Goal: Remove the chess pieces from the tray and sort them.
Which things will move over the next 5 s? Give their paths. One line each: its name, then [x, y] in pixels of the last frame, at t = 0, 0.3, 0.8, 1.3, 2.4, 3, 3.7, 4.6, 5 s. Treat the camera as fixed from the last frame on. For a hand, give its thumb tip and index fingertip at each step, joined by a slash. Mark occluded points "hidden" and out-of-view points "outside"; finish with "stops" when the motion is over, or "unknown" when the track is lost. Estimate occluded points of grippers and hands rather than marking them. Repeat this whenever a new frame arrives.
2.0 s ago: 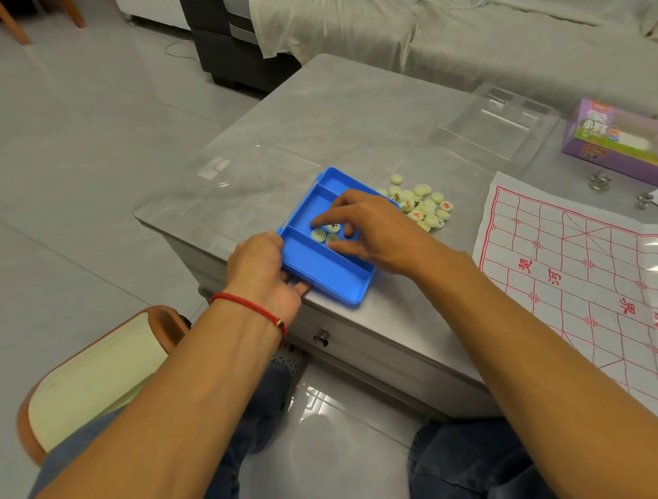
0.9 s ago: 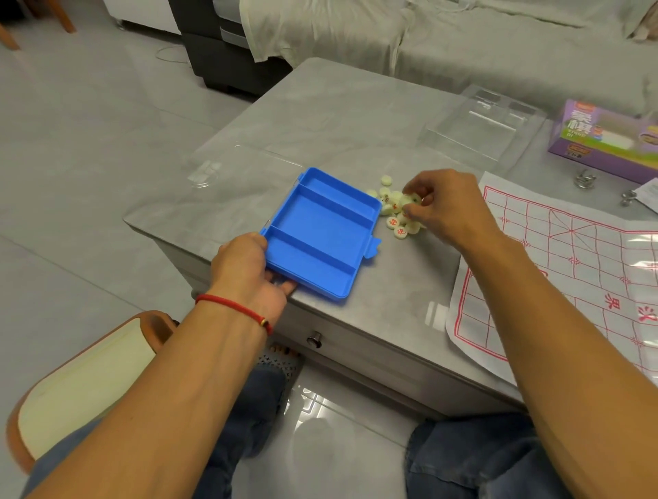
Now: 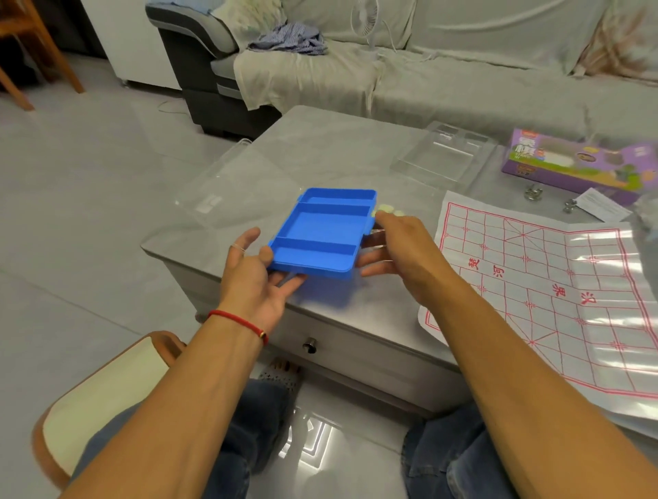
blue plastic tray with clear lid: [324, 230] [346, 228] [363, 213] [379, 211] [337, 153] [331, 157] stops
round chess piece with red character: hidden hidden hidden hidden [373, 235] [373, 235] [368, 254] hidden hidden
round chess piece with red character: hidden hidden hidden hidden [380, 242] [380, 242] [395, 253] [367, 278] [367, 279]
left hand: [275, 256]/[264, 228] [291, 252]/[308, 233] [332, 244]/[327, 225] [348, 245]/[345, 225] [326, 153]/[302, 149] [359, 233]/[368, 218] [375, 250]/[373, 248] [373, 280]/[374, 266] [368, 277]/[370, 266]
right hand: [376, 218]/[355, 223] [401, 226]/[379, 219] [404, 204]/[388, 211] [412, 218]/[403, 225] [429, 207]/[422, 200] [396, 236]/[392, 218] [397, 245]/[393, 242] [379, 236]/[383, 227] [392, 236]/[389, 240]

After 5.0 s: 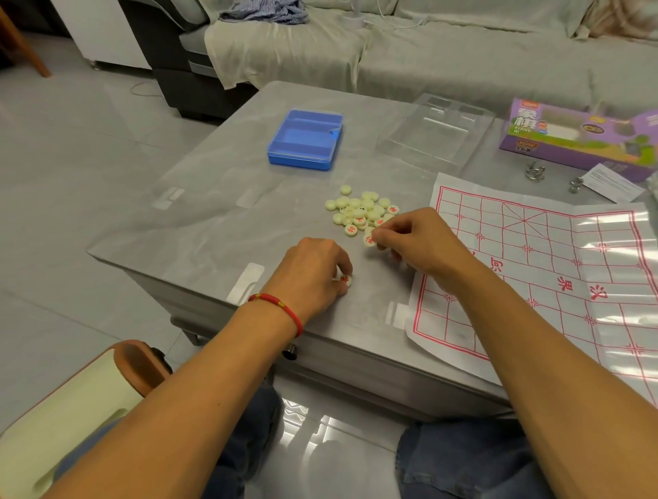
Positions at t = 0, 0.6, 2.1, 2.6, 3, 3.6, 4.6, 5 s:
round chess piece with red character: [370, 239] [360, 278] stops
round chess piece with red character: [351, 229] [351, 229] [342, 268] [343, 269] [344, 268] hidden hidden [338, 271]
round chess piece with red character: hidden hidden [377, 227] [377, 227] [373, 233] [362, 262] [351, 263] [351, 263]
left hand: [348, 278]/[351, 265] [346, 248]/[346, 227] [340, 261]/[345, 253] [338, 260]/[346, 247] [336, 254]/[345, 245] [347, 252]/[365, 243] [334, 244]/[344, 244] [341, 223]/[345, 208]
right hand: [374, 230]/[371, 235] [370, 232]/[371, 218] [398, 226]/[400, 216] [385, 232]/[384, 225] [377, 232]/[371, 220] [372, 232]/[361, 212] [376, 244]/[365, 245] [359, 231]/[351, 213]

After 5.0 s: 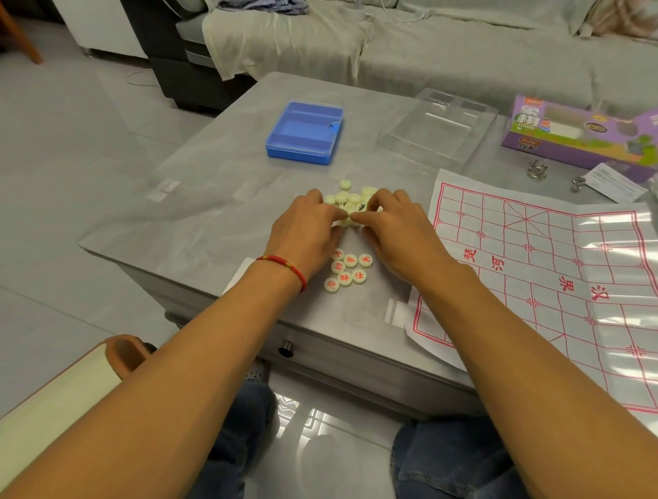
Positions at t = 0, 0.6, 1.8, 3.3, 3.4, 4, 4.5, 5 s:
round chess piece with red character: hidden [342, 221] [345, 247] stops
round chess piece with black character: hidden [369, 220] hidden [399, 241] stops
round chess piece with black character: hidden hidden hidden [362, 208] [362, 208] [374, 223] [379, 226] [379, 226]
left hand: [341, 218]/[345, 203] [341, 210]/[340, 216] [340, 231]/[339, 233] [333, 226]/[341, 215] stops
right hand: [359, 227]/[351, 208] [370, 210]/[367, 211] [371, 215]/[373, 201] [391, 211]/[380, 209] [393, 209]/[386, 209] [388, 219]/[371, 213] [386, 205]/[391, 206] [379, 211]/[385, 209]

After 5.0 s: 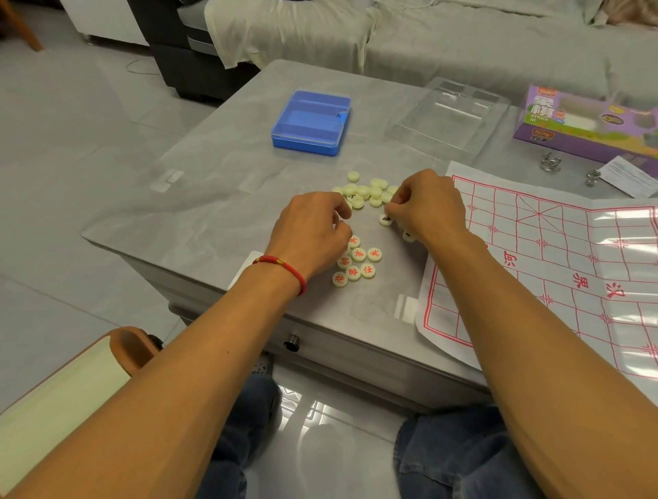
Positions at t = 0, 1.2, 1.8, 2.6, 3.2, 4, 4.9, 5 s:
round chess piece with red character: hidden hidden [404, 197] [373, 221] [358, 246] stops
round chess piece with black character: hidden hidden hidden [345, 206] [341, 212] [332, 214] [369, 219] [377, 223]
left hand: [342, 217]/[346, 205] [345, 210]/[337, 216] [396, 214]/[382, 214] [337, 207]/[349, 196] [339, 198]/[339, 205] [328, 200]/[330, 204] [368, 202]/[366, 206] [373, 204]/[371, 209]
right hand: [389, 204]/[394, 202] [404, 199]/[400, 196] [418, 210]/[409, 202] [371, 218]/[369, 207] [368, 212]/[360, 198] [366, 191]/[365, 192] [371, 232]/[368, 229] [394, 213]/[391, 212]

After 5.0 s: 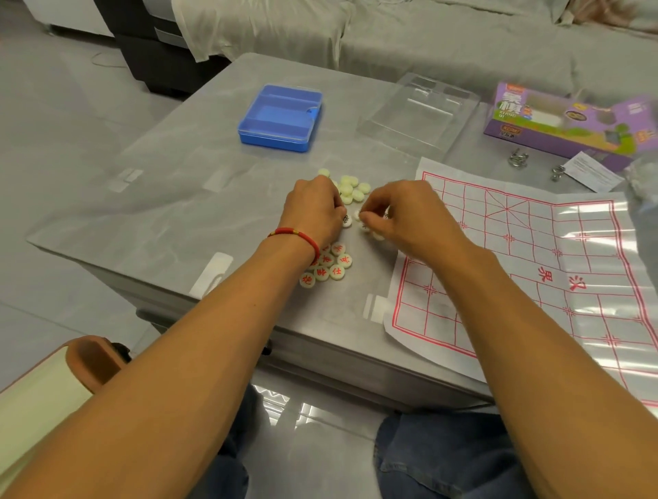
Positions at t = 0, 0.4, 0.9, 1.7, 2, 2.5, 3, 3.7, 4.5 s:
round chess piece with black character: hidden hidden hidden [325, 206] [316, 216] [332, 219] [343, 220] stops
round chess piece with black character: hidden hidden hidden hidden hidden hidden [324, 195] [321, 195] [331, 213]
left hand: [342, 202]/[340, 207] [330, 189]/[328, 190] [342, 198]/[341, 189] [322, 192]/[323, 187] [315, 201]/[317, 196] [328, 200]/[331, 203] [313, 182]/[319, 178] [330, 195]/[321, 181] [311, 203]/[317, 175]
right hand: [362, 211]/[360, 210] [359, 194]/[362, 180] [366, 181]/[365, 186] [353, 184]/[350, 190] [343, 190]/[343, 192] [354, 196]/[351, 193] [342, 191]/[344, 183] [328, 182]/[326, 188] [345, 201]/[326, 187]

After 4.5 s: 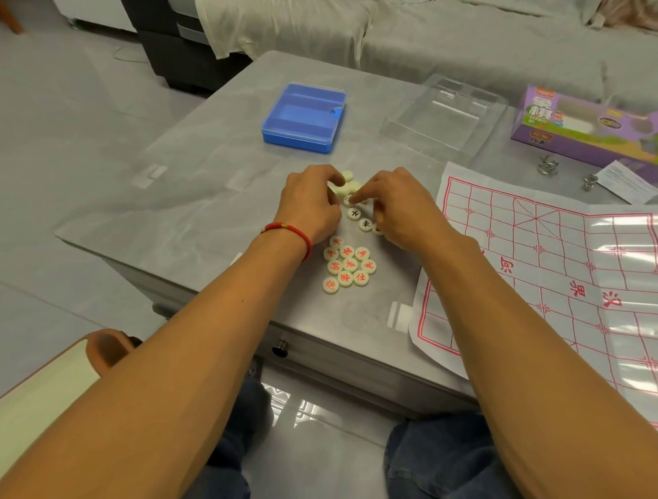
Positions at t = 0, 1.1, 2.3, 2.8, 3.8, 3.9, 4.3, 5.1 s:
round chess piece with red character: hidden [326, 202] [317, 241] [315, 258] stops
round chess piece with red character: hidden hidden hidden [329, 193] [326, 212] [328, 211] [325, 219] [308, 250]
round chess piece with red character: hidden hidden hidden [343, 194] [356, 204] [355, 199] [353, 205] [322, 246]
left hand: [334, 206]/[341, 177] [323, 192]/[318, 195] [317, 228]/[317, 222] [321, 233]/[322, 229] [320, 196]/[320, 199] [320, 194]/[321, 198] [322, 202]/[320, 202] [309, 217]/[315, 215]
right hand: [370, 204]/[350, 190] [354, 187]/[350, 183] [337, 221]/[328, 213] [347, 239]/[329, 231] [360, 189]/[358, 192] [361, 184]/[359, 191] [356, 188]/[353, 192] [376, 182]/[375, 164]

